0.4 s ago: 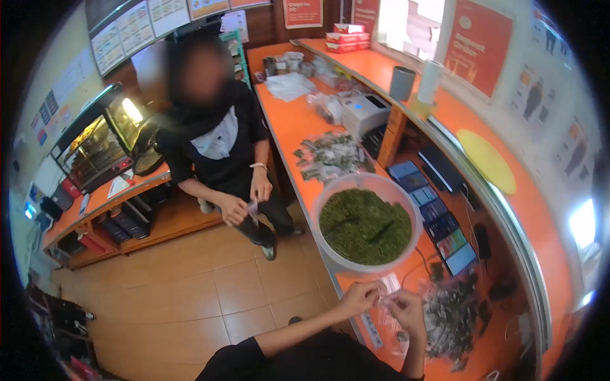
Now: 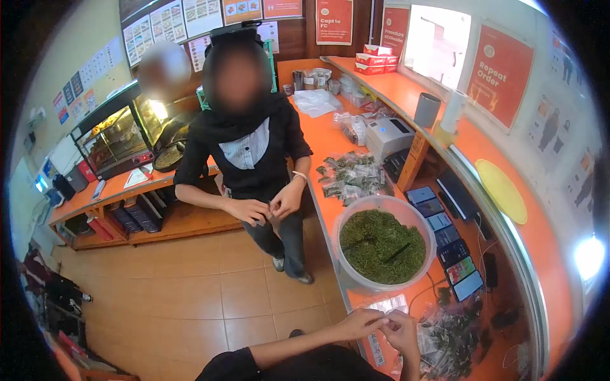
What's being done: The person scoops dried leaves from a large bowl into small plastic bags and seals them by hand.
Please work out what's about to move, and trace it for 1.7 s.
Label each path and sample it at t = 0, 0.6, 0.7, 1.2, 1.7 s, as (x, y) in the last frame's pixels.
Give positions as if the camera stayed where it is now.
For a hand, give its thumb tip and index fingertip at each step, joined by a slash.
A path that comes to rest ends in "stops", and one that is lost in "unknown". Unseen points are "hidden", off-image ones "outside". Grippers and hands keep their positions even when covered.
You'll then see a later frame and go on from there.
small clear plastic bag: (385, 319) (368, 315) (367, 320) (352, 314) (314, 315)
left hand: (385, 320)/(379, 319) (361, 321)/(358, 301) (366, 330)/(367, 304) (348, 327)/(345, 301) (326, 316)/(317, 311)
right hand: (382, 323)/(384, 321) (379, 316)/(381, 315) (377, 316)/(378, 314) (366, 312)/(369, 312) (404, 262)/(400, 256)

